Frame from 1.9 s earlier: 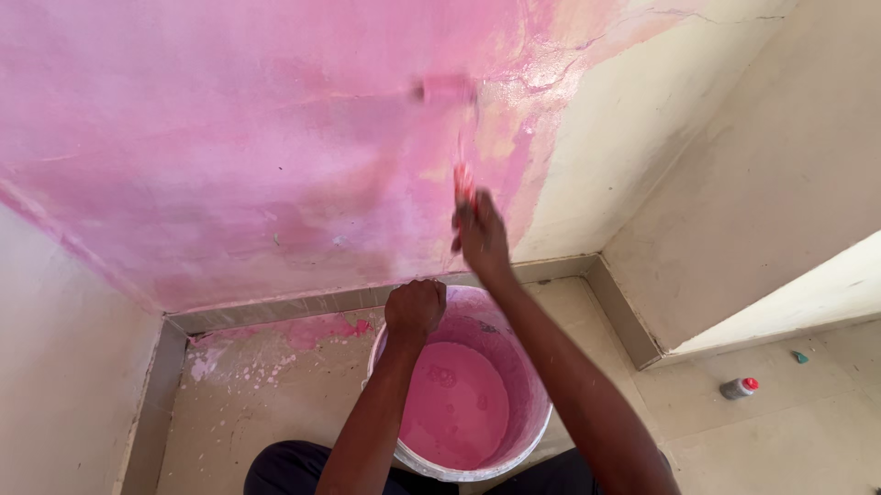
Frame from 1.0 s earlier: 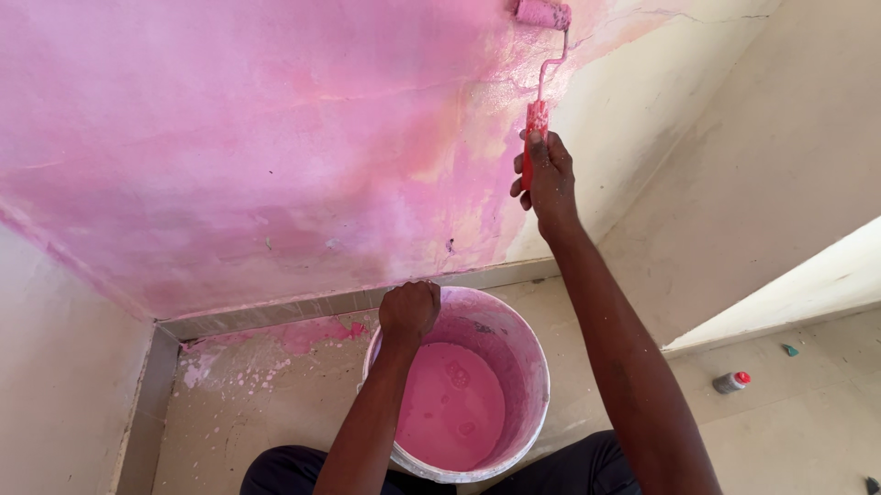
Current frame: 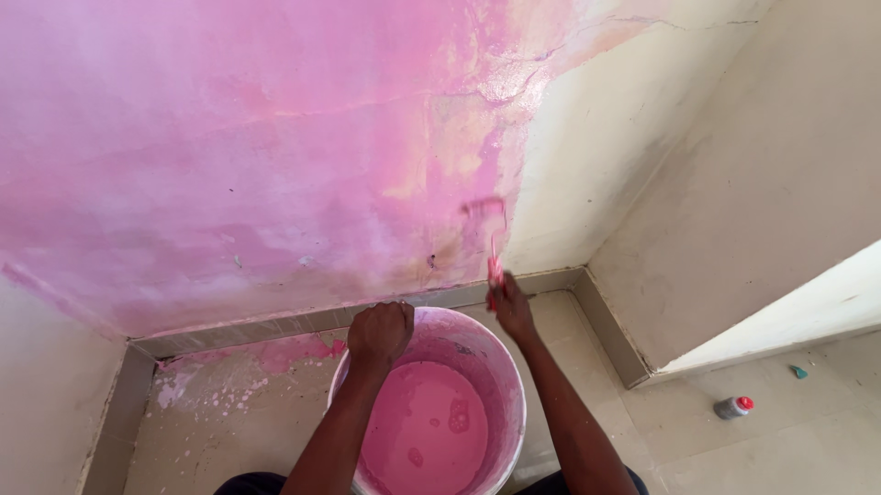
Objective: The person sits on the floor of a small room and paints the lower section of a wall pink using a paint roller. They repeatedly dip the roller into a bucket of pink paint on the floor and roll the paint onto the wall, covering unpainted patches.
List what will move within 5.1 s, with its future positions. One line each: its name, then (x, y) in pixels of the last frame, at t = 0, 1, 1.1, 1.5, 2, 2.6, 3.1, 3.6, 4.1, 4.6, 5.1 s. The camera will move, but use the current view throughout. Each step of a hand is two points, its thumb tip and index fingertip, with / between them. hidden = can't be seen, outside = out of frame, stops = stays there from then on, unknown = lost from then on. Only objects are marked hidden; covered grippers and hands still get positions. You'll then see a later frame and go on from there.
small paint roller with red handle: (493, 245) (444, 291) (439, 285) (446, 302) (450, 281) (462, 239) (469, 268) (486, 249) (495, 230) (500, 245) (504, 163)
left hand: (403, 302)/(395, 326) (387, 305)/(376, 332) (386, 305)/(375, 331) (386, 304)/(375, 330) (387, 303)/(376, 329) (390, 302)/(378, 331) (391, 301)/(380, 331) (390, 303)/(379, 331) (389, 303)/(378, 329) (389, 302)/(377, 327) (396, 299)/(386, 323)
right hand: (487, 270)/(486, 278) (449, 329)/(447, 317) (449, 318)/(447, 305) (459, 334)/(460, 319) (452, 318)/(456, 300) (462, 295)/(475, 268) (463, 307)/(465, 302) (488, 290)/(502, 272) (498, 277)/(502, 256) (507, 295)/(514, 284) (533, 236)/(543, 213)

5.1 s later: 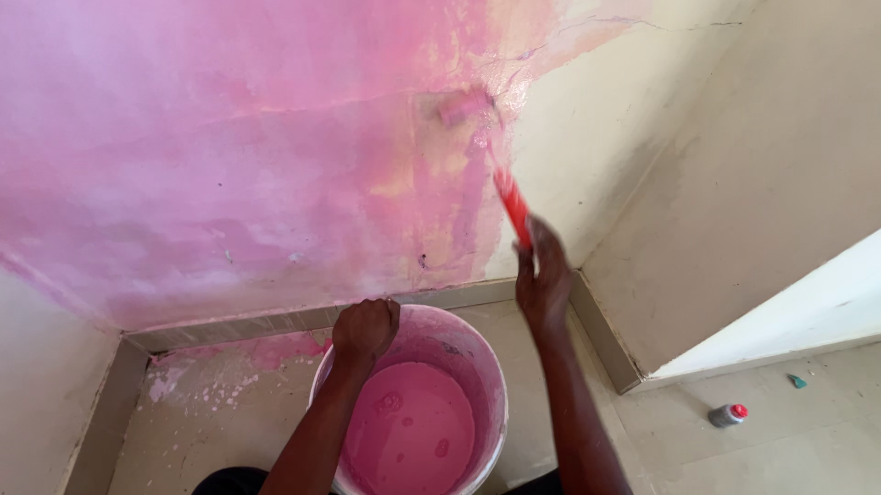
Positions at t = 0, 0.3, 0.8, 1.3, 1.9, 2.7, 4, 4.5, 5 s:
small paint roller with red handle: (496, 165) (486, 159) (483, 215) (488, 215) (521, 138) (557, 84) (491, 176) (490, 131) (468, 166)
left hand: (389, 300)/(380, 323) (398, 298)/(389, 321) (411, 295)/(403, 320) (418, 293)/(412, 316) (424, 292)/(418, 316) (420, 294)/(413, 316) (415, 294)/(408, 319) (412, 295)/(404, 317) (409, 299)/(401, 322)
right hand: (524, 238)/(533, 215) (495, 241)/(512, 210) (495, 263)/(511, 242) (493, 264)/(509, 236) (514, 197)/(536, 167) (550, 151)/(575, 105) (495, 228)/(503, 188) (470, 199)/(496, 165) (452, 225)/(471, 196)

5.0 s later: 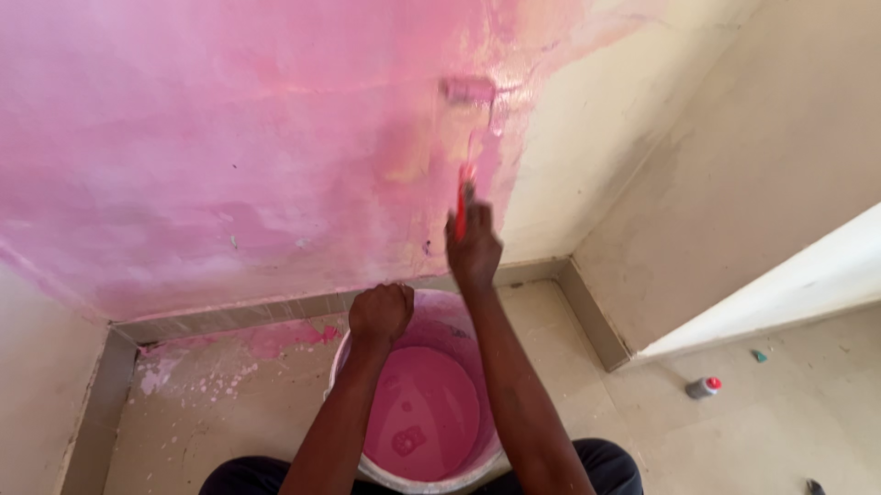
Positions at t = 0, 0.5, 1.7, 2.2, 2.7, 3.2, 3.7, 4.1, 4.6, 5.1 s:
small paint roller with red handle: (469, 154) (457, 170) (478, 172) (463, 212) (468, 156) (430, 222) (451, 182) (433, 213) (421, 243) (481, 93)
right hand: (452, 213)/(472, 184) (434, 243)/(460, 199) (467, 237)/(492, 223) (476, 217)/(497, 206) (463, 225)/(484, 216) (413, 290)/(417, 251) (438, 252)/(438, 230) (423, 278)/(424, 253) (417, 305)/(418, 282) (467, 182)/(468, 153)

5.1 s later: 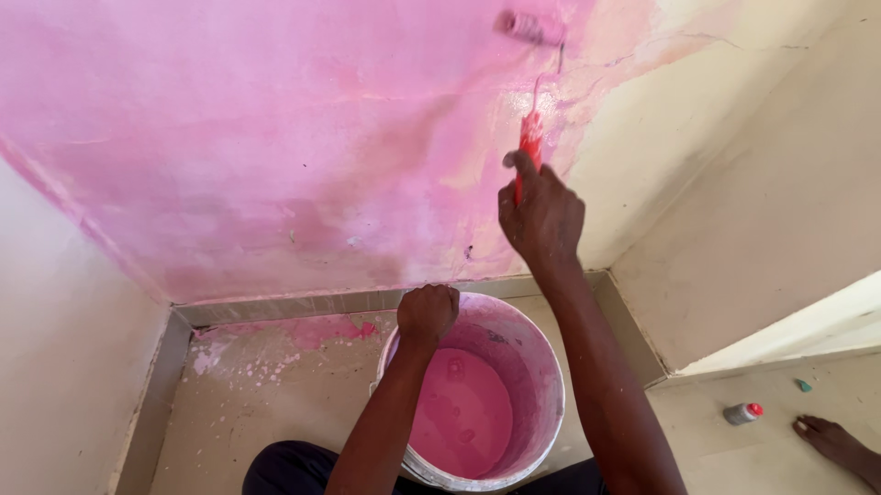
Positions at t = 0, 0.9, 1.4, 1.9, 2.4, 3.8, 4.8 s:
small paint roller with red handle: (533, 104) (556, 103) (551, 95) (560, 65) (515, 173) (498, 199) (487, 223)
right hand: (512, 191)/(514, 163) (536, 185)/(537, 163) (544, 178)/(536, 155) (551, 142)/(544, 116) (491, 239)/(495, 217) (494, 248)/(508, 232) (481, 265)/(482, 264)

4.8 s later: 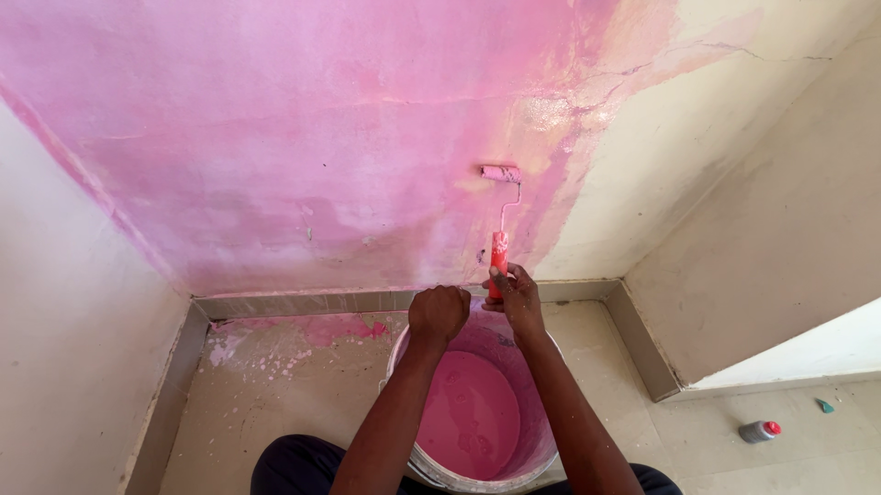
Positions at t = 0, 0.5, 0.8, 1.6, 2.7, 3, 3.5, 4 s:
small paint roller with red handle: (501, 228) (517, 174) (493, 193) (514, 93) (515, 133) (497, 200) (564, 80) (533, 195)
left hand: (462, 289)/(452, 311) (514, 213)/(499, 223) (498, 231)/(491, 239) (508, 143)/(492, 154) (518, 181)/(507, 191) (502, 234)/(495, 244) (564, 128)/(548, 140) (535, 230)/(525, 236)
right hand: (494, 270)/(494, 269) (511, 249)/(512, 220) (516, 302)/(527, 275) (516, 330)/(515, 310) (514, 318)/(521, 317) (515, 318)/(521, 317) (515, 320)/(522, 322) (504, 331)/(522, 313)

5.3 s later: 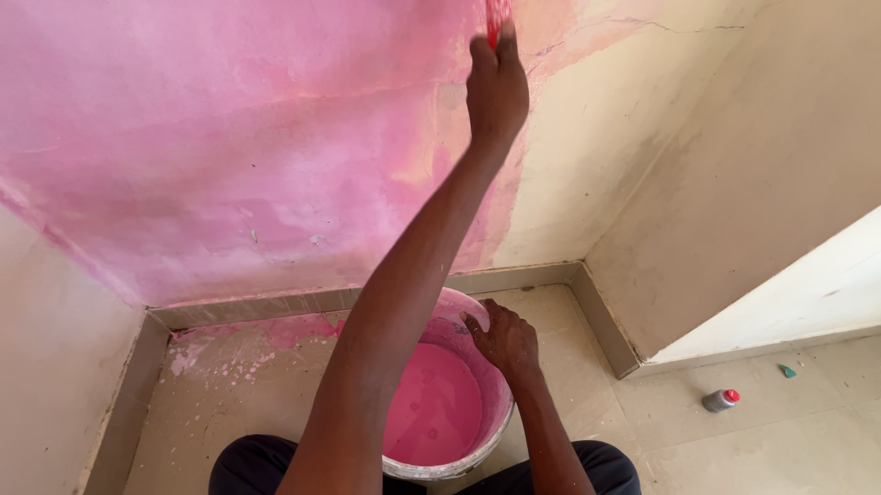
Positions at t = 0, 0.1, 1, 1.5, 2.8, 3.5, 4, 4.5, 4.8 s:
small paint roller with red handle: (496, 14) (495, 14) (477, 38) (425, 180) (444, 173) (430, 243) (437, 115) (429, 231) (448, 143)
left hand: (509, 31)/(504, 55) (505, 30)/(502, 54) (483, 72)/(474, 88) (422, 220)/(414, 226) (453, 210)/(453, 223) (435, 271)/(442, 284) (442, 165)/(441, 178) (435, 265)/(437, 276) (455, 191)/(451, 199)

